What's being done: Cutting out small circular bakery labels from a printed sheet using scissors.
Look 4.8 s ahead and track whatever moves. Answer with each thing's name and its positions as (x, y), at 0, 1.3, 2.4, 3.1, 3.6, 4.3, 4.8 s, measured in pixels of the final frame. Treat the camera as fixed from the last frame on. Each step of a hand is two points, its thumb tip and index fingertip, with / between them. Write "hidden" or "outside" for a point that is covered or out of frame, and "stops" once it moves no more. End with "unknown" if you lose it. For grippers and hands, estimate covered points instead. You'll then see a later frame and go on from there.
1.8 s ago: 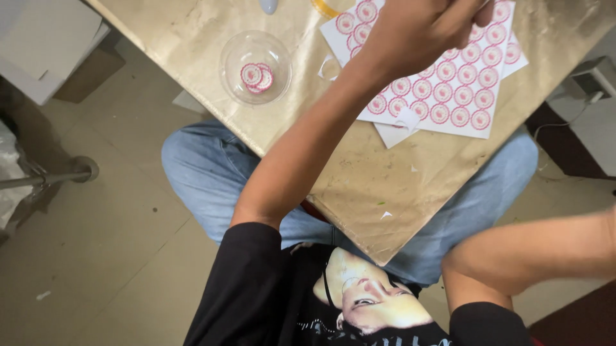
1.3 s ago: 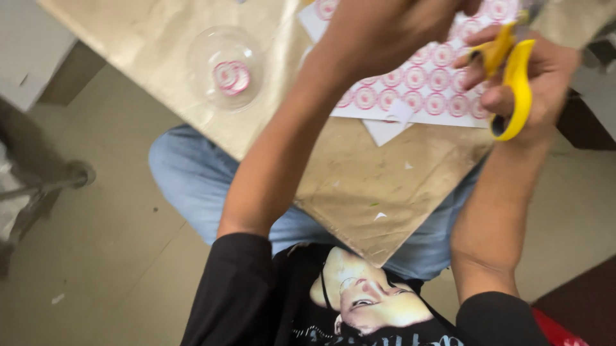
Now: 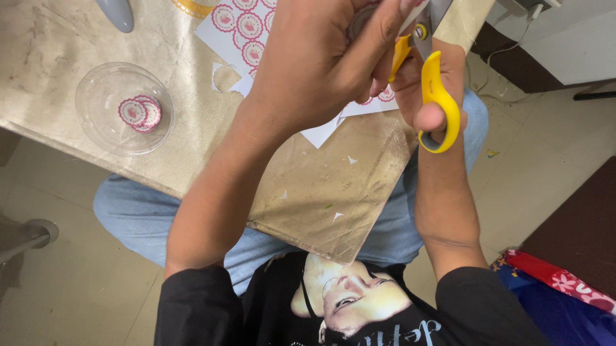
yellow-handled scissors: (424, 46) (479, 45) (529, 50) (439, 47) (410, 84) (421, 64) (429, 69)
paper strip of round pink labels: (364, 21) (391, 31) (426, 52) (388, 28) (354, 6) (399, 14) (436, 20)
left hand: outside/(397, 26) outside/(397, 16) (411, 49)/(397, 26) outside outside/(300, 16) (407, 4)/(388, 15) (411, 14)/(407, 27)
right hand: (440, 127)/(383, 45) (433, 73)/(429, 16) (473, 50)/(509, 19) (443, 129)/(396, 64) (425, 160)/(375, 94) (424, 151)/(390, 79) (439, 161)/(396, 63)

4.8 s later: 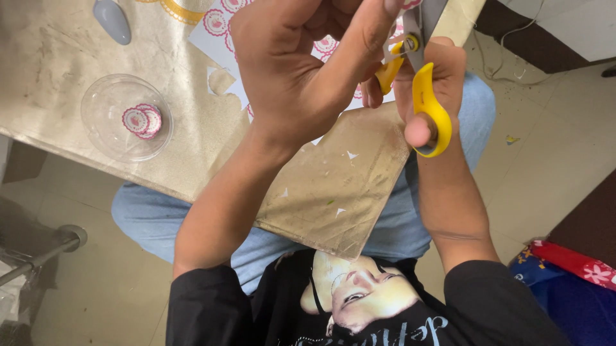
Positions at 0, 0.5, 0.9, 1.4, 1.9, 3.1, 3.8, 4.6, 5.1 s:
yellow-handled scissors: (416, 56) (425, 56) (424, 55) (430, 55) (447, 68) (449, 67) (443, 52) (437, 55) (424, 60)
paper strip of round pink labels: (408, 5) (425, 4) (423, 3) (425, 2) (364, 11) (359, 9) (356, 1) (359, 7) (362, 5)
left hand: (381, 2)/(380, 15) (396, 5)/(385, 21) (398, 5)/(382, 23) (399, 2)/(388, 19) (422, 41)/(427, 32) (415, 35)/(417, 37) (408, 27)/(399, 42) (403, 13)/(403, 24) (385, 13)/(381, 30)
right hand: (433, 150)/(383, 52) (433, 86)/(391, 57) (438, 54)/(401, 60) (434, 45)/(398, 59) (435, 51)/(411, 49) (452, 56)/(408, 45) (460, 43)/(402, 63) (449, 41)/(389, 70) (442, 52)/(405, 56)

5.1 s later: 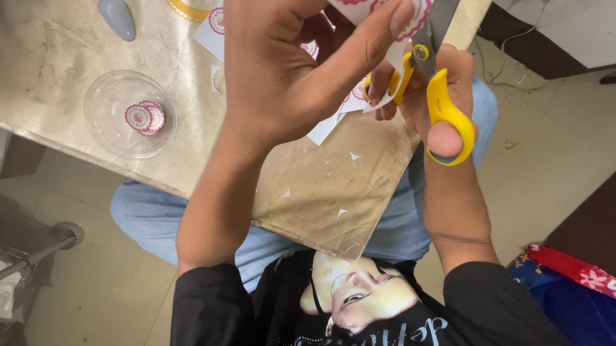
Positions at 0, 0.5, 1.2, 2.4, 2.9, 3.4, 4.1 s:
yellow-handled scissors: (426, 63) (424, 63) (432, 57) (443, 65) (434, 69) (417, 69) (434, 62)
paper strip of round pink labels: (371, 8) (409, 13) (373, 5) (361, 14) (353, 13) (340, 10) (417, 10)
left hand: (393, 15)/(388, 32) outside/(375, 21) (397, 9)/(391, 12) (407, 36)/(405, 40) (395, 38)/(389, 44) (366, 39)/(361, 41) (377, 11)/(384, 18)
right hand: (444, 56)/(407, 59) (443, 48)/(398, 64) (440, 51)/(392, 82) (454, 52)/(393, 81) (451, 48)/(398, 75) (440, 52)/(394, 71) (453, 49)/(400, 66)

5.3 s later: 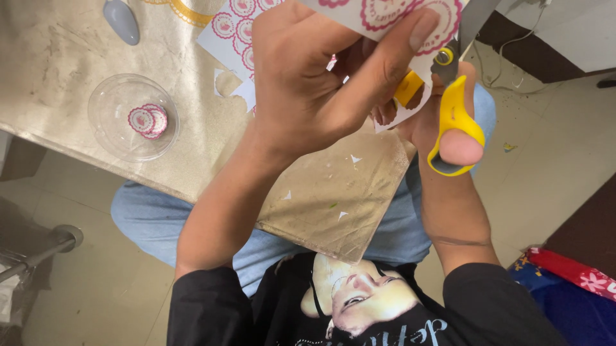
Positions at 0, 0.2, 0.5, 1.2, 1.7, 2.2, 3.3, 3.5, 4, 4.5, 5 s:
yellow-handled scissors: (448, 69) (442, 75) (430, 82) (465, 80) (455, 78) (449, 80) (428, 71) (425, 72) (415, 77) (429, 65) (370, 76)
paper strip of round pink labels: (387, 12) (384, 14) (383, 17) (390, 26) (383, 27) (381, 25) (386, 12) (386, 12) (379, 12) (403, 14) outside
left hand: (423, 23)/(416, 30) (409, 23)/(404, 38) (384, 37)/(389, 46) (429, 53)/(437, 43) (418, 52)/(428, 24) (420, 54)/(425, 52) (388, 6)/(376, 22) (384, 3)/(368, 20) (374, 9)/(362, 29) (421, 19)/(374, 51) (347, 16)/(347, 28)
right hand: (459, 51)/(404, 64) (455, 60)/(405, 65) (473, 164)/(401, 89) (464, 83)/(422, 67) (447, 80)/(412, 92) (464, 68)/(409, 83) (444, 62)/(396, 82) (438, 67)/(391, 89) (434, 123)/(378, 93) (434, 60)/(396, 81) (379, 153)/(351, 93)

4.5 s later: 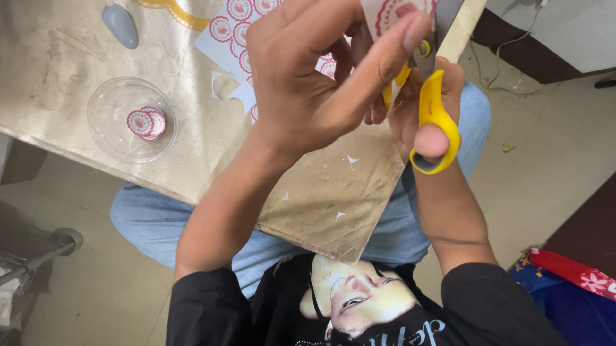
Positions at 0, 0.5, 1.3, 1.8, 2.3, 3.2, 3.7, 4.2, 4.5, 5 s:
yellow-handled scissors: (427, 63) (368, 76) (372, 67) (420, 52) (426, 58) (430, 63) (431, 59) (430, 58) (432, 56) (426, 64)
paper strip of round pink labels: (397, 13) outside outside outside (407, 2) outside outside outside outside outside
left hand: (415, 18)/(369, 51) (341, 16)/(343, 28) outside/(326, 43) outside/(392, 15) (411, 1)/(390, 33) (422, 8)/(389, 50) (431, 23)/(427, 31) (427, 25)/(418, 21) (432, 22)/(421, 23) (417, 18)/(367, 55)
right hand: (433, 59)/(395, 80) (377, 152)/(349, 93) (381, 156)/(345, 96) (443, 124)/(377, 67) (451, 104)/(387, 77) (440, 74)/(391, 77) (453, 63)/(405, 60) (460, 64)/(387, 53) (466, 64)/(389, 44) (452, 60)/(394, 60)

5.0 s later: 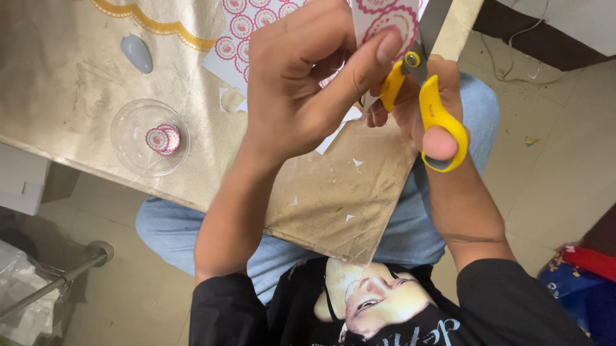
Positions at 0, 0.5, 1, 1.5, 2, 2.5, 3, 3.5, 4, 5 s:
yellow-handled scissors: (419, 70) (415, 70) (414, 64) (416, 63) (414, 65) (404, 67) (407, 70) (413, 67) (414, 70) (421, 72)
paper strip of round pink labels: (385, 15) (379, 18) (371, 13) (378, 16) (377, 19) (372, 16) (380, 16) (379, 16) (386, 14) (389, 19)
left hand: (390, 37)/(350, 73) (384, 38)/(345, 76) (372, 28)/(331, 63) (378, 30)/(333, 66) (376, 37)/(339, 65) (368, 18)/(356, 25) (366, 23)/(366, 19) (374, 27)/(351, 55) (382, 24)/(356, 54) (402, 47)/(399, 41)
right hand: (443, 64)/(387, 69) (434, 58)/(385, 75) (430, 57)/(385, 75) (422, 66)/(383, 72) (425, 80)/(389, 74) (433, 133)/(376, 77) (428, 106)/(380, 83) (429, 70)/(383, 80) (431, 83)/(376, 88) (438, 57)/(391, 56)

